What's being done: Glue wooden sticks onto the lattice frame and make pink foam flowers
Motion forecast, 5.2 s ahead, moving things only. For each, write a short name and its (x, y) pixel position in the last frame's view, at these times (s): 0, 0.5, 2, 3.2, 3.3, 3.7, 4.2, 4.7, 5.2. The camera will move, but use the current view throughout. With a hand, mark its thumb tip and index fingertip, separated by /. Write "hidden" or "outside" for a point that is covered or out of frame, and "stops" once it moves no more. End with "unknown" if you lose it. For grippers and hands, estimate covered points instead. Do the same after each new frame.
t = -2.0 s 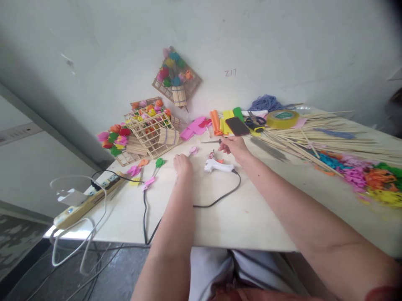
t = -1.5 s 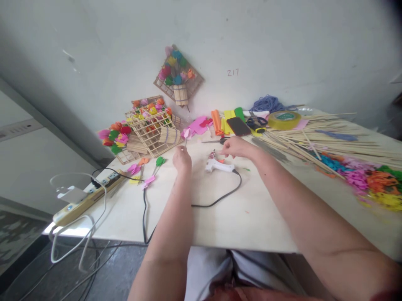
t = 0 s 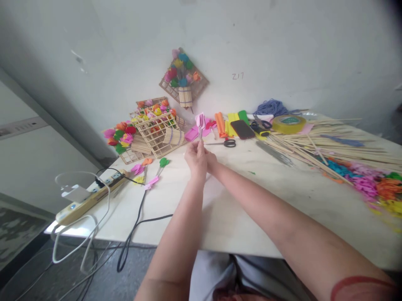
pink foam flower on a stem: (201, 124) (213, 130) (231, 148) stops
left hand: (201, 140)/(202, 145) (217, 144)/(218, 149) (233, 158)/(235, 159) (234, 158)/(236, 159) (233, 157)/(236, 159) (233, 158)/(236, 161) (232, 157)/(236, 159) stops
right hand: (197, 158)/(195, 156) (222, 149)/(224, 156) (234, 146)/(232, 139) (233, 150)/(232, 144) (233, 150)/(232, 144) (233, 150)/(231, 144) (236, 145)/(233, 142) stops

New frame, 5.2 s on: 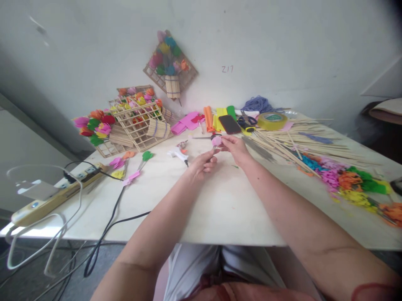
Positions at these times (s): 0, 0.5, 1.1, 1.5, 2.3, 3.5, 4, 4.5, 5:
left hand: (214, 151)/(219, 151) (214, 153)/(219, 153) (217, 155)/(221, 156) (217, 155)/(220, 156) (216, 155)/(220, 157) (219, 155)/(221, 156) (215, 154)/(220, 157) (214, 152)/(215, 160) (215, 152)/(215, 161)

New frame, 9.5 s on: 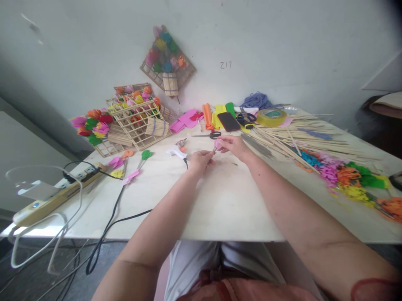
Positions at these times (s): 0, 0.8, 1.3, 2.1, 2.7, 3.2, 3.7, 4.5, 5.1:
pink foam flower on a stem: (218, 145) (221, 147) (221, 148) (219, 145) (220, 143) (222, 143) (221, 143) (220, 142) (214, 135)
left hand: (214, 152)/(216, 154) (217, 152)/(217, 160) (215, 152)/(215, 160) (213, 149)/(211, 152) (212, 150)/(212, 152) (213, 150)/(214, 149) (210, 149)/(211, 153) (208, 149)/(208, 149) (200, 144)/(201, 145)
right hand: (217, 142)/(216, 140) (218, 143)/(220, 143) (216, 142)/(219, 146) (218, 138)/(220, 143) (219, 137)/(219, 142) (218, 137)/(222, 143) (219, 135)/(222, 141) (218, 135)/(222, 142) (222, 131)/(217, 138)

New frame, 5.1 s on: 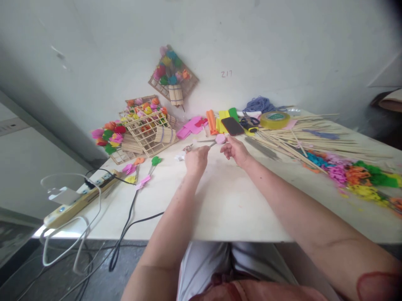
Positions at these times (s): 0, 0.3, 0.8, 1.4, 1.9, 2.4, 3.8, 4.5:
pink foam flower on a stem: (220, 140) (185, 128) (175, 129) (175, 131) (197, 142) (200, 143) stops
white hot glue gun: (182, 156) (182, 156) (184, 154) (200, 148) (216, 147) stops
left hand: (207, 149)/(208, 150) (181, 141)/(182, 143) (173, 143)/(175, 144) (175, 145)/(177, 145) (192, 152)/(193, 153) stops
right hand: (227, 136)/(222, 142) (207, 154)/(207, 152) (184, 160)/(186, 154) (206, 155)/(206, 152) (213, 157)/(213, 153) (210, 154)/(215, 159) stops

